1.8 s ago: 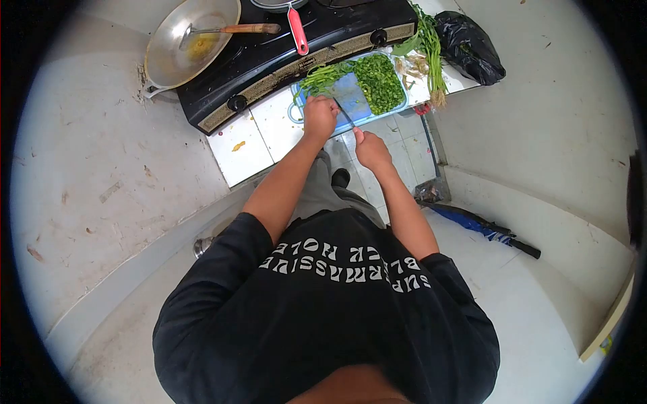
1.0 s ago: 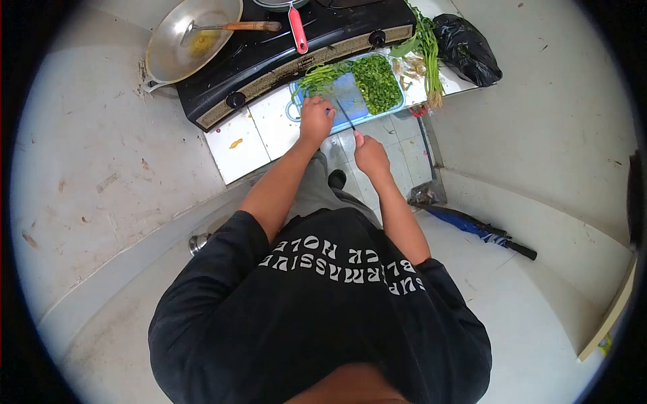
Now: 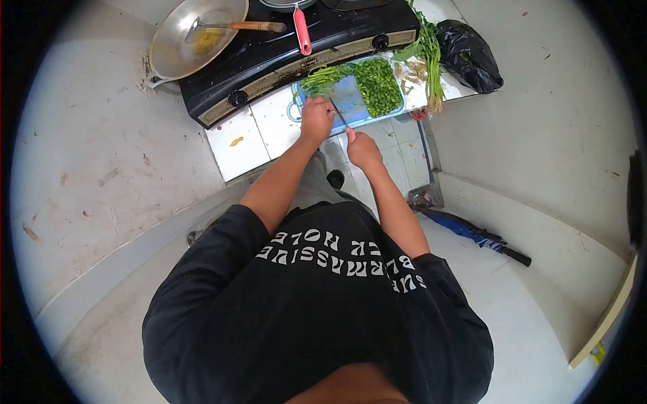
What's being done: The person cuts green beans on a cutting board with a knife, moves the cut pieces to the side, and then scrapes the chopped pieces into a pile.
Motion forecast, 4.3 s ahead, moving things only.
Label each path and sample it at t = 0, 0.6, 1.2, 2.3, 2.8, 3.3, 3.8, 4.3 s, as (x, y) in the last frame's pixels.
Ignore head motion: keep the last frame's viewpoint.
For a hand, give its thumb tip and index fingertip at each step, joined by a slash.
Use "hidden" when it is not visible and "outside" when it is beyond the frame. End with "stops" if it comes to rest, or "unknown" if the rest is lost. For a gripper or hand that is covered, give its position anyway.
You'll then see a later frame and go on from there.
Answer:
kitchen knife: (340, 114) (345, 120) (343, 119) (341, 126) (347, 119) (359, 113) (361, 109) (366, 97)
left hand: (333, 114)/(332, 112) (332, 115)/(331, 113) (332, 114)/(331, 113) (329, 118)/(323, 109) (328, 120)/(323, 110) (311, 100)/(306, 93) (310, 89)/(308, 80) (320, 80)/(319, 75)
right hand: (349, 128)/(353, 142) (355, 135)/(358, 148) (354, 134)/(359, 147) (353, 141)/(359, 155) (359, 133)/(363, 145) (368, 127)/(370, 142) (366, 129)/(364, 142) (372, 112)/(372, 127)

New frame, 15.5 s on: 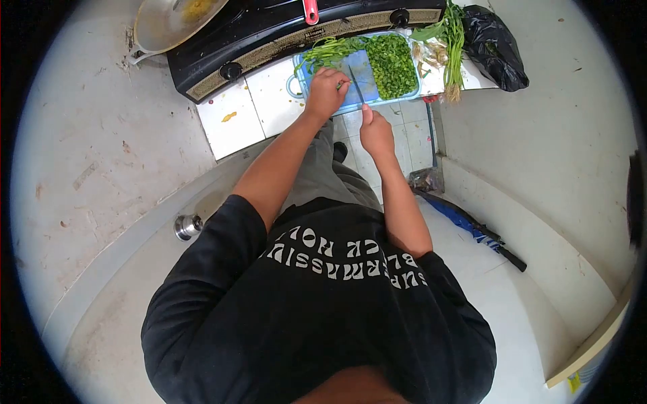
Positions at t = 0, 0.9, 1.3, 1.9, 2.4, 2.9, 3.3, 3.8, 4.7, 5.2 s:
right hand: (365, 106)/(365, 119) (363, 106)/(364, 120) (365, 111)/(367, 125) (360, 103)/(359, 117) (356, 102)/(360, 115) (360, 106)/(361, 121) (362, 115)/(363, 131) (362, 113)/(364, 129) (361, 117)/(364, 134) (359, 111)/(363, 127)

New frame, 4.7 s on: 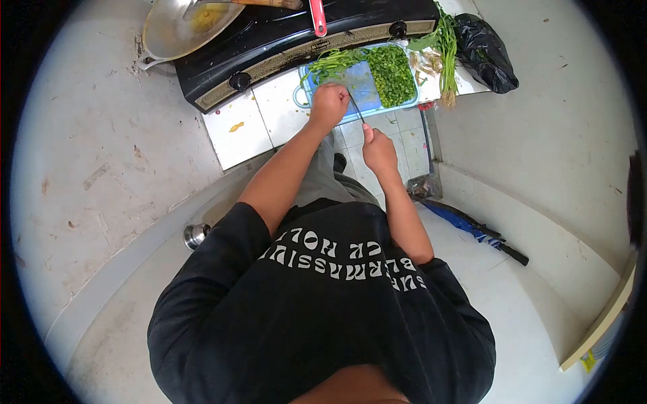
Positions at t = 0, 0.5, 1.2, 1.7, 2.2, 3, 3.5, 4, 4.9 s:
right hand: (366, 125)/(368, 141) (364, 119)/(367, 134) (370, 129)/(372, 144) (367, 127)/(370, 142) (368, 128)/(371, 143) (361, 121)/(365, 135) (366, 131)/(367, 146) (357, 121)/(359, 134) (356, 116)/(357, 129)

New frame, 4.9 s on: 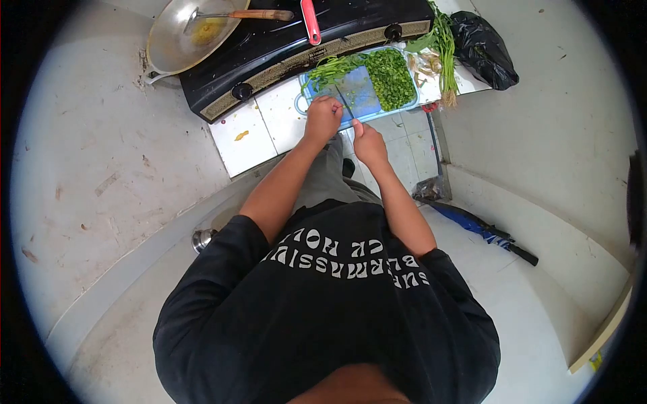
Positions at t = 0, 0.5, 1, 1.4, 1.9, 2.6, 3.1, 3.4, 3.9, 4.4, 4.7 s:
kitchen knife: (347, 105) (346, 107) (351, 112) (352, 114) (375, 97) (383, 90) (391, 82) (395, 84) (383, 105) (369, 108) (369, 108)
left hand: (341, 109)/(340, 107) (340, 107)/(339, 108) (340, 109)/(334, 108) (338, 114)/(332, 106) (335, 122)/(329, 115) (331, 74)/(329, 67) (329, 66)/(331, 66) (337, 66)/(335, 61) (352, 99)/(354, 94) stops
right hand: (355, 121)/(358, 133) (355, 122)/(360, 134) (361, 127)/(366, 141) (362, 130)/(366, 140) (382, 114)/(381, 124) (391, 105)/(386, 124) (396, 99)/(388, 117) (398, 103)/(389, 120) (389, 120)/(386, 135) (376, 125)/(376, 140) (374, 124)/(376, 139)

